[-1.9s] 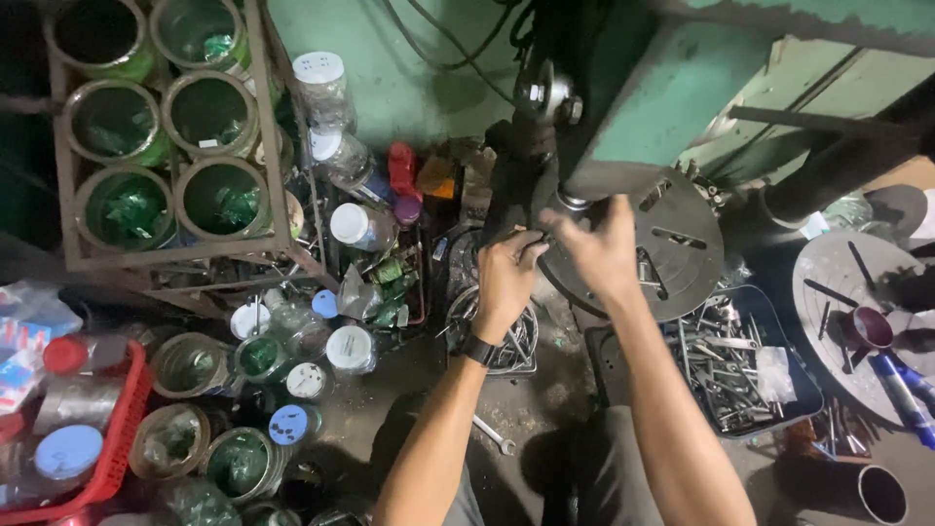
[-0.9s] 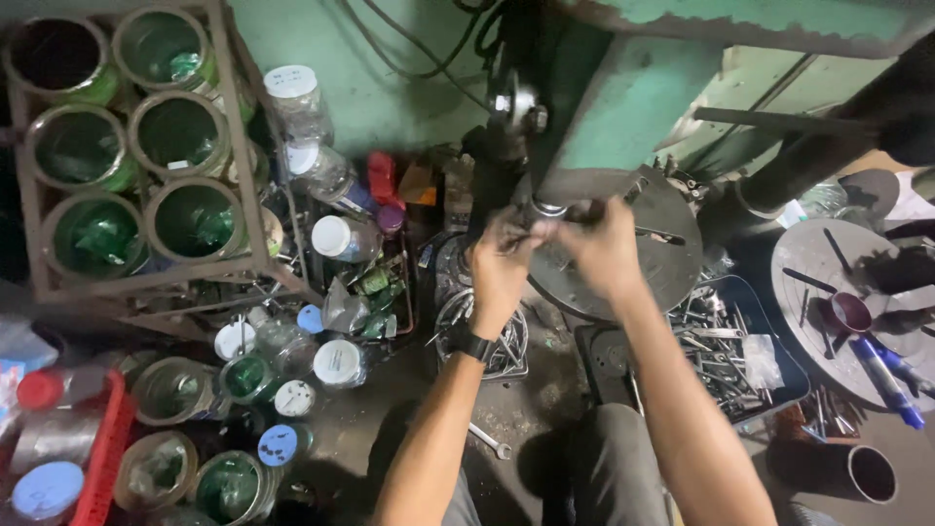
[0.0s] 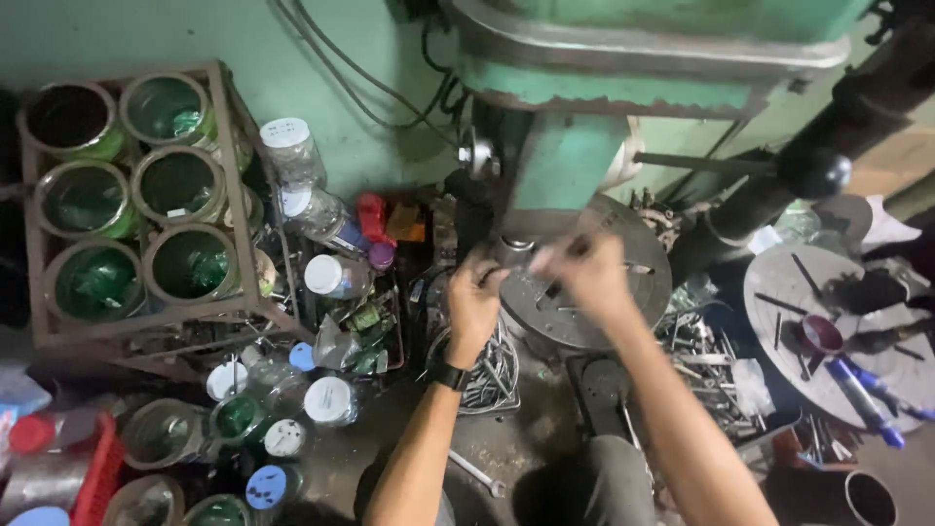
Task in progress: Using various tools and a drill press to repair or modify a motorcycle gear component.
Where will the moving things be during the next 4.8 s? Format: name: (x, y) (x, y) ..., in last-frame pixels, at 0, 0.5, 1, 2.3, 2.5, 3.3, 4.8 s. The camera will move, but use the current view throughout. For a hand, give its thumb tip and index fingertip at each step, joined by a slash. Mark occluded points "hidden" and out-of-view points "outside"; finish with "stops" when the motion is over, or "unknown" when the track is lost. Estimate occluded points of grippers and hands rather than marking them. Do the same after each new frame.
steel drill chuck: (514, 251) (520, 252) (546, 257) (623, 236) (627, 234) (551, 231) (568, 295)
left hand: (502, 267)/(495, 257) (448, 111)/(449, 76) (457, 90)/(466, 73) (537, 247)/(538, 240) (540, 244)/(540, 224) (476, 213)/(505, 229) (526, 351)/(553, 335)
right hand: (543, 253)/(546, 222) (489, 250)/(493, 230) (484, 255)/(490, 224) (552, 269)/(551, 263) (544, 261)/(542, 252) (636, 304)/(643, 279) (662, 365)/(663, 352)

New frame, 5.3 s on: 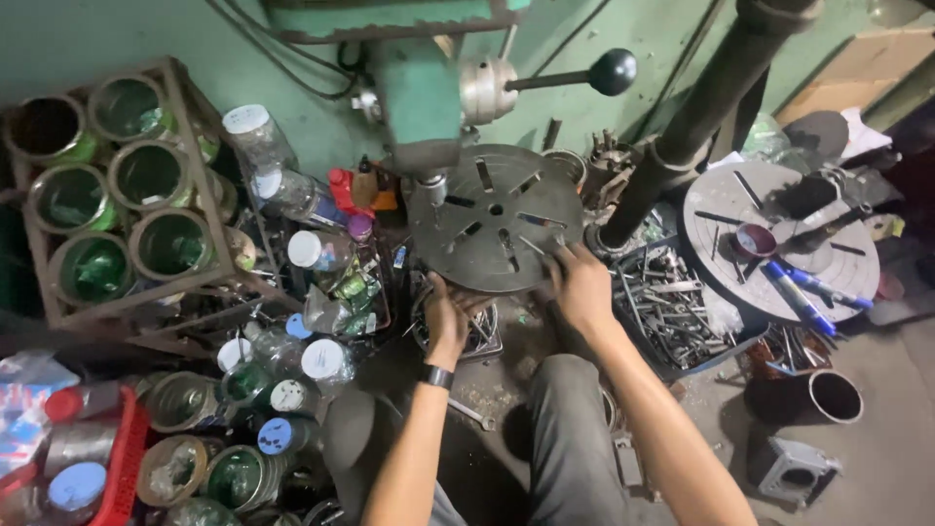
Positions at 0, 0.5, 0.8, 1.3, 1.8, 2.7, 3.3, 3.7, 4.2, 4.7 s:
metal disc with toothed sprocket: hidden (586, 319) (586, 319) (579, 331) (630, 341) (585, 418) (584, 437) (580, 446) (554, 429) (536, 414)
steel locking pliers: (607, 363) (607, 363) (615, 375) (599, 377) (657, 429) (641, 488) (645, 501) (640, 507) (613, 489) (597, 478)
left hand: (430, 274)/(462, 272) (494, 340)/(504, 344) (561, 356)/(567, 357) (529, 368)/(534, 366) (580, 376)/(571, 353) (574, 456)/(552, 426) (571, 475)/(548, 445) (567, 488)/(532, 440) (546, 476)/(519, 450) (526, 457)/(504, 435)
right hand: (552, 261)/(552, 248) (646, 281)/(651, 271) (620, 383)/(631, 370) (596, 395)/(606, 397) (652, 467)/(663, 449) (630, 522)/(642, 503) (629, 523)/(644, 501) (624, 524)/(640, 504) outside/(612, 504) (587, 524)/(598, 502)

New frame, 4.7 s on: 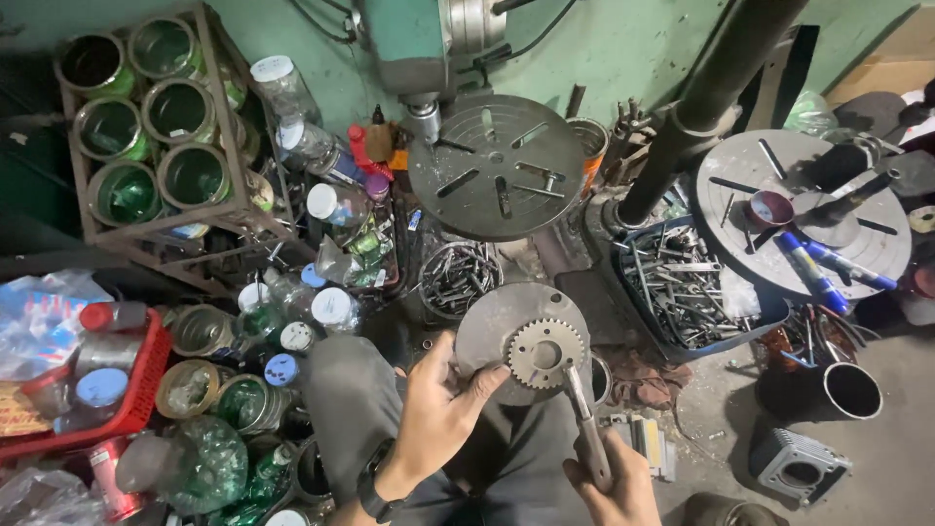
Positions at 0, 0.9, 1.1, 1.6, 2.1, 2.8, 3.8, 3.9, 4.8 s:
metal disc with toothed sprocket: (523, 342) (457, 239) (420, 254) (379, 280) (397, 277) (399, 278) (379, 272) (389, 249) (386, 225)
steel locking pliers: (587, 428) (531, 397) (518, 382) (500, 372) (508, 368) (508, 372) (518, 364) (525, 357) (472, 344)
left hand: (504, 369)/(487, 353) (442, 254)/(449, 240) (410, 260)/(414, 247) (375, 277)/(374, 261) (387, 277)/(386, 262) (390, 280)/(389, 265) (350, 267)/(381, 236) (327, 285)/(373, 252) (495, 360)/(493, 350)
right hand: (571, 468)/(584, 449) (557, 400)/(525, 412) (545, 379)/(507, 390) (529, 363)/(486, 377) (538, 358)/(492, 371) (538, 360)/(494, 377) (530, 427)/(532, 372) (525, 422)/(532, 368) (457, 413)/(489, 359)

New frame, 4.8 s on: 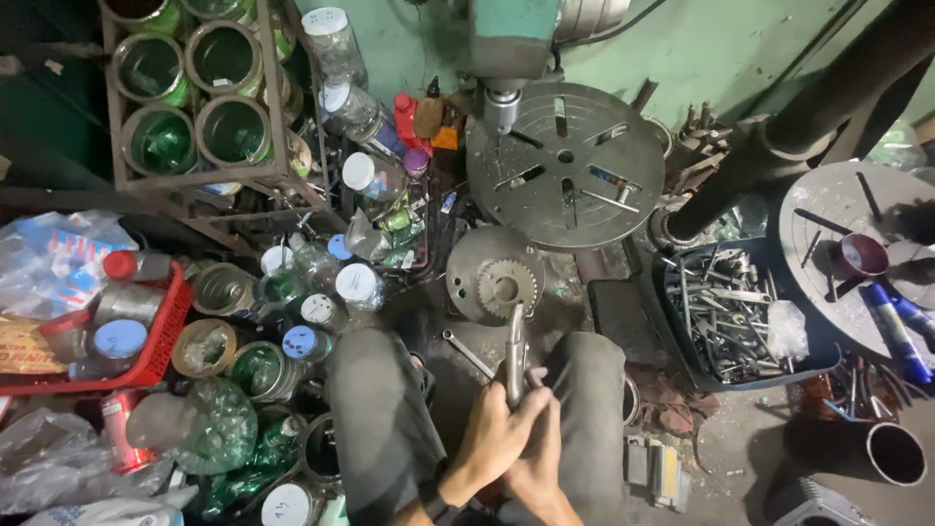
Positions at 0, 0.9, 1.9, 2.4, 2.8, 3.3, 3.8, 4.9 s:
metal disc with toothed sprocket: (495, 275) (564, 350) (522, 181) (505, 200) (527, 233) (538, 217) (516, 190) (460, 149)
steel locking pliers: (516, 365) (396, 329) (422, 157) (415, 167) (382, 177) (403, 208) (420, 176) (423, 131)
dark round slotted drill table: (565, 164) (565, 164) (565, 164) (565, 164) (565, 164) (565, 164) (565, 164) (687, 198)
left hand: (544, 392)/(539, 376) (285, 394)/(209, 381) (412, 123)/(411, 129) (400, 132)/(407, 145) (292, 162)/(358, 156) (337, 184)/(339, 171) (389, 137)/(395, 145) (412, 103)/(404, 111)
right hand: (489, 434)/(530, 382) (606, 368)/(584, 357) (537, 192)/(550, 222) (521, 216)/(531, 232) (561, 240)/(554, 245) (577, 225)/(569, 224) (545, 202)/(544, 203) (629, 65)/(626, 54)

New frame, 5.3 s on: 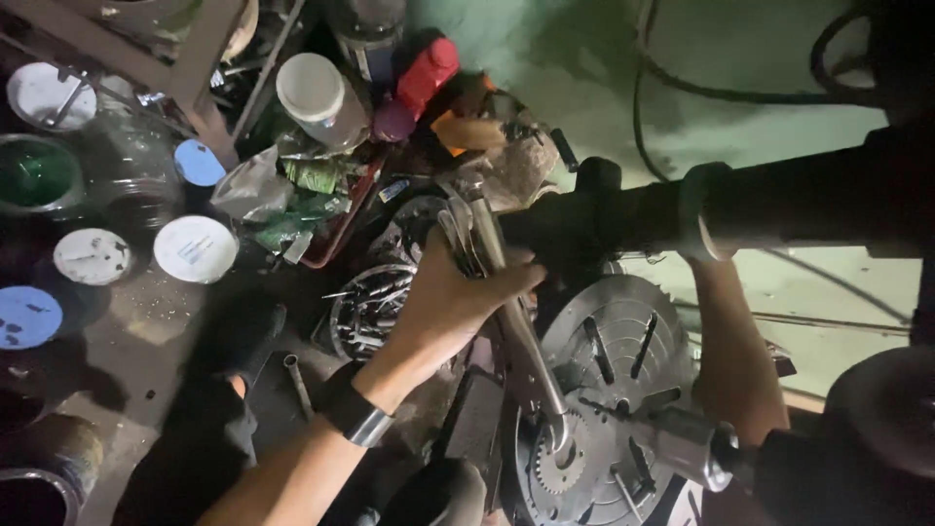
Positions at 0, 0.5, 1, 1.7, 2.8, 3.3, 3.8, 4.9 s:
metal disc with toothed sprocket: (570, 453) (575, 471) (552, 446) (519, 423) (519, 349) hidden hidden (516, 335)
steel locking pliers: (508, 314) (517, 316) (505, 296) (479, 267) (462, 228) hidden hidden (456, 225)
dark round slotted drill table: (606, 402) (617, 409) (625, 402) (583, 401) (560, 357) (666, 461) stops
left hand: (527, 273)/(494, 234) (534, 276)/(499, 226) (521, 247)/(487, 197) (492, 209)/(469, 171) (488, 151)/(472, 165) (500, 111)/(517, 111) (570, 166)/(585, 173) (467, 151)/(454, 170)
right hand: (684, 220)/(687, 201) (661, 224)/(659, 207) (658, 292)/(650, 279) (696, 299)/(695, 287) (625, 438)/(614, 416) (468, 364)/(511, 337) (44, 441)/outside outside

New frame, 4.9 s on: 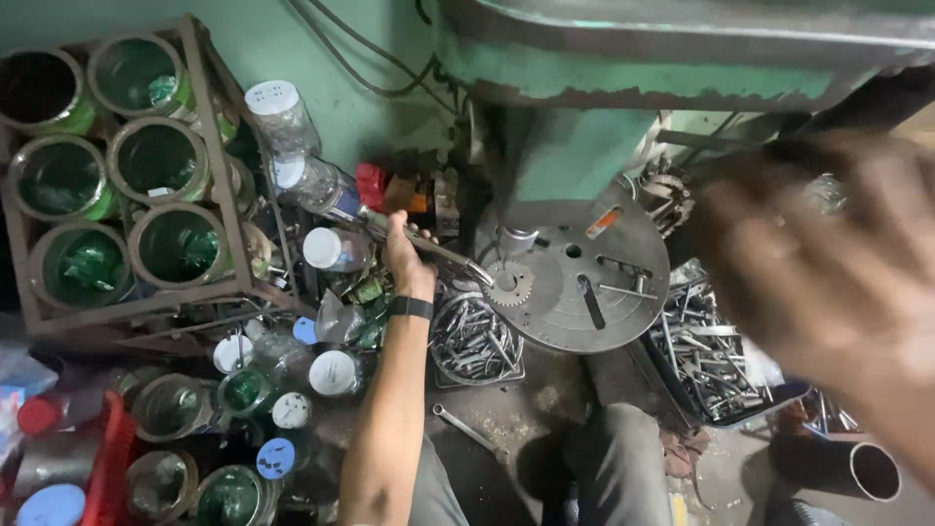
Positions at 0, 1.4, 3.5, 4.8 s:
drill press feed lever with black knob: (760, 158) (678, 225) hidden (661, 226)
right hand: (711, 242)/(719, 205) (663, 254)/(634, 249) unknown

